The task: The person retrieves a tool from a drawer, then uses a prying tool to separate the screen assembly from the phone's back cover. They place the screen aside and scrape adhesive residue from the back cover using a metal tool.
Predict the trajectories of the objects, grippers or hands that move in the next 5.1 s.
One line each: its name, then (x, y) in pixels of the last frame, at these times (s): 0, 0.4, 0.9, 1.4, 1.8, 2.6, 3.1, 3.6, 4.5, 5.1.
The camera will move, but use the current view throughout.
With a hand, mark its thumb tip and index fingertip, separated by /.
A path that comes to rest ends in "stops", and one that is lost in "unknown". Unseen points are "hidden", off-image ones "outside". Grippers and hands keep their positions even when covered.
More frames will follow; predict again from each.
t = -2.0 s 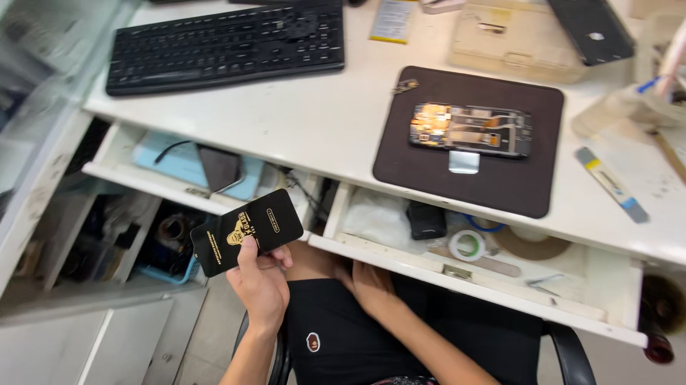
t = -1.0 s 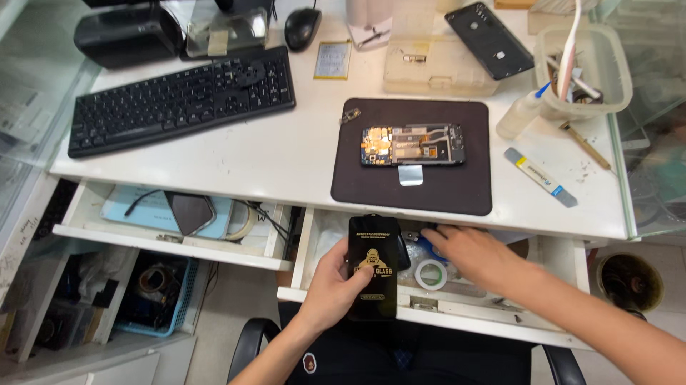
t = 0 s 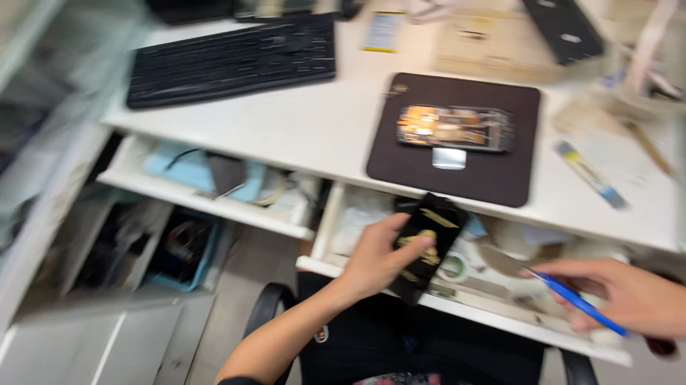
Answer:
black screen protector card with gold print: (427, 246) (439, 268) (447, 276) (451, 280) (456, 290) (455, 315) (403, 247) (439, 240) hidden hidden
blue-handled scissors: (557, 289) (531, 278) (521, 280) (525, 282) (524, 287) (508, 298) (531, 248) (551, 263) hidden hidden
white desk drawer: (466, 267) (466, 267) (466, 267) (466, 267) (466, 267) (466, 267) (466, 267) (470, 270) (448, 216) hidden
small black plastic strip: hidden hidden hidden hidden hidden (476, 260) (476, 260) (497, 237) (540, 188) (537, 159)
left hand: (429, 239)/(430, 232) (447, 262)/(447, 254) (454, 269)/(451, 266) (460, 275)/(458, 268) (465, 283)/(467, 278) (469, 303)/(466, 300) (407, 230)/(392, 222) (415, 277)/(414, 249) (421, 235)/(427, 218) (422, 157)/(436, 113)
right hand: (577, 330)/(540, 279) (526, 308)/(498, 275) (518, 305)/(495, 278) (515, 303)/(498, 281) (516, 320)/(496, 295) (494, 319)/(501, 320) (553, 278)/(548, 259) (482, 270)/(480, 251) (543, 193)/(544, 180) (502, 176)/(516, 137)

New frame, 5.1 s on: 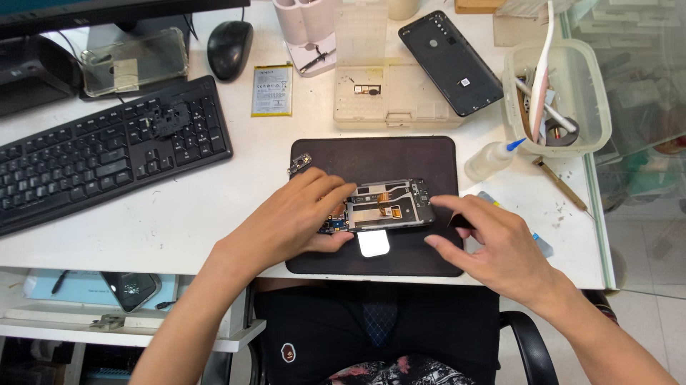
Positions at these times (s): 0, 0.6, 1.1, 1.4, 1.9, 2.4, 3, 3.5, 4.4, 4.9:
small black plastic strip: (461, 221) (451, 189) hidden hidden hidden hidden hidden (443, 234) (414, 219) (419, 216)
phone frame with circuit board: (375, 206) (367, 181) (364, 185) (363, 186) (362, 187) (363, 193) (387, 205) (375, 228) (358, 229) (365, 241)
phone screen assembly: hidden (370, 188) (363, 188) (362, 189) (361, 190) (362, 196) (383, 211) (375, 228) (358, 231) (365, 241)
thin silver metal pry card: (373, 243) hidden hidden hidden hidden hidden (291, 163) (305, 178) stops
left hand: (347, 238)/(350, 186) (333, 203)/(341, 159) (352, 210)/(340, 175) (351, 197)/(342, 181) (353, 192)/(353, 181) (349, 197)/(350, 191) (285, 170)/(281, 161) (328, 205)/(348, 159) (316, 165)/(372, 170) (333, 170)/(384, 181)
right hand: (432, 243)/(436, 200) (433, 187)/(424, 158) (409, 185)/(408, 172) (407, 187)/(399, 174) (385, 193)/(379, 175) (379, 202)/(372, 185) (421, 215)/(415, 196) (412, 237)/(406, 220) (397, 222)/(391, 228) (397, 218)/(392, 225)

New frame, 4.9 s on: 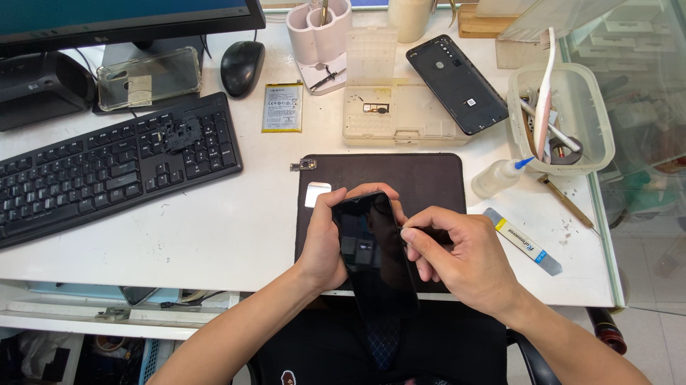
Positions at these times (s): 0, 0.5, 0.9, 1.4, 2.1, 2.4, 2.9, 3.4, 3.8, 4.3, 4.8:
small black plastic strip: (429, 233) (430, 225) (434, 219) (432, 214) (441, 225) (441, 228) (449, 253) (454, 254) (452, 247) (444, 252) (423, 242)
phone frame with circuit board: (375, 257) (376, 254) (376, 247) (377, 254) (380, 270) (375, 275) (380, 278) (388, 280) (390, 283) (392, 286) (395, 295)
phone screen assembly: (375, 257) (376, 255) (376, 249) (376, 255) (380, 273) (375, 278) (380, 287) (386, 289) (388, 291) (389, 294) (394, 299)
left hand: (344, 187)/(394, 198) (333, 177)/(399, 196) (329, 176)/(408, 207) (332, 182)/(410, 211) (330, 202)/(409, 235) (327, 206)/(396, 239) (329, 228)/(402, 267) (344, 226)/(408, 272) (352, 234)/(417, 274) (357, 236)/(418, 279) (381, 231)/(432, 265)
right hand: (407, 234)/(402, 241) (409, 224)/(404, 229) (414, 216)/(420, 222) (409, 212)/(415, 219) (417, 226)/(419, 230) (422, 234)/(423, 236) (434, 258)/(433, 257) (446, 260)/(439, 255) (444, 260)/(434, 259) (434, 265)/(432, 259) (420, 256)/(418, 253)

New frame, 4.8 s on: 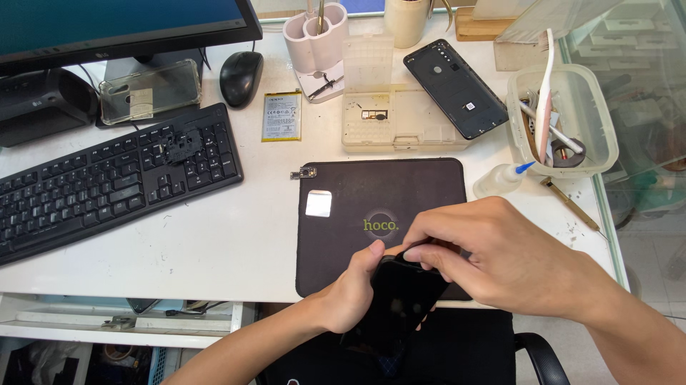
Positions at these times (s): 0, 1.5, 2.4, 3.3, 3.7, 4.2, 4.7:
small black plastic strip: (420, 247) (438, 249) (425, 260) (430, 244) (408, 245) (392, 248) hidden
phone frame with circuit board: (394, 299) (386, 289) (399, 283) (374, 255) (374, 251) (370, 252) (364, 254)
phone screen assembly: (393, 304) (388, 294) (401, 285) (374, 263) (374, 259) (371, 260) (365, 263)
left hand: (378, 236)/(431, 269) (396, 229)/(409, 282) (414, 248)/(418, 283) (394, 293)/(381, 256) (395, 296)/(378, 230) (390, 299)/(380, 229) (389, 304)/(385, 243)
right hand: (418, 260)/(416, 257) (443, 251)/(434, 253) (445, 258)/(431, 255) (452, 254)/(442, 243) (427, 255)/(419, 243) (413, 256)/(402, 247) (393, 266)/(374, 254)

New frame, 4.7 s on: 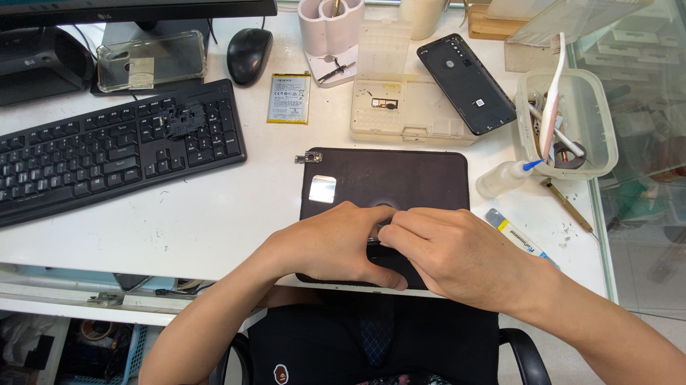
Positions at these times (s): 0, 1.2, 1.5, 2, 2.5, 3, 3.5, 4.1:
phone frame with circuit board: (374, 242) (385, 245) (392, 236) (376, 221) (378, 225) (378, 227) (373, 222) (367, 221)
phone screen assembly: (375, 250) (385, 253) (392, 244) (376, 228) (378, 231) (378, 234) (374, 235) (370, 234)
left hand: (400, 292)/(394, 232) (392, 299)/(383, 228) (386, 265)/(388, 219) (362, 184)/(340, 169) (362, 187)/(344, 173) (358, 188)/(353, 180) (353, 187)/(354, 184) (342, 183)/(351, 182)
right hand: (406, 254)/(389, 240) (469, 253)/(455, 235) (462, 243)/(463, 233) (434, 241)/(435, 232) (421, 251)/(422, 237) (404, 244)/(407, 235) (404, 240)/(402, 234) (391, 232)/(400, 226)

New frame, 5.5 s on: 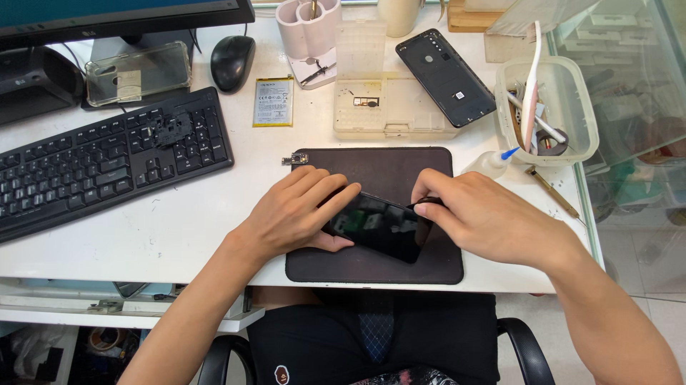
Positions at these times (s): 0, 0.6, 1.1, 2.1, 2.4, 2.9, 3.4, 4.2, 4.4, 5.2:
small black plastic strip: (427, 202) (409, 183) (404, 204) hidden hidden hidden (376, 235) (378, 234) (376, 225) (433, 234)
phone frame with circuit board: (375, 224) (387, 212) (369, 205) (351, 212) (348, 212) (349, 197) (324, 188) (332, 184) (338, 182) (367, 208)
phone screen assembly: (374, 226) (382, 221) (365, 222) (344, 230) (335, 231) (326, 224) (295, 210) (294, 200) (295, 198) (310, 221)
left hand: (349, 241)/(351, 186) (392, 238)/(358, 170) (398, 222)/(380, 192) (373, 218)/(350, 213) (353, 219)/(333, 225) (329, 231)/(340, 194) (284, 211)/(302, 143) (309, 222)/(273, 139) (311, 206)/(297, 176) (310, 204)/(318, 190)
right hand: (415, 209)/(421, 202) (391, 193)/(375, 159) (401, 216)/(368, 164) (396, 245)/(390, 233) (383, 246)/(390, 242) (382, 234)/(386, 228) (361, 235)/(369, 225) (363, 227)/(373, 218) (364, 219)/(387, 172) (411, 228)/(404, 226)

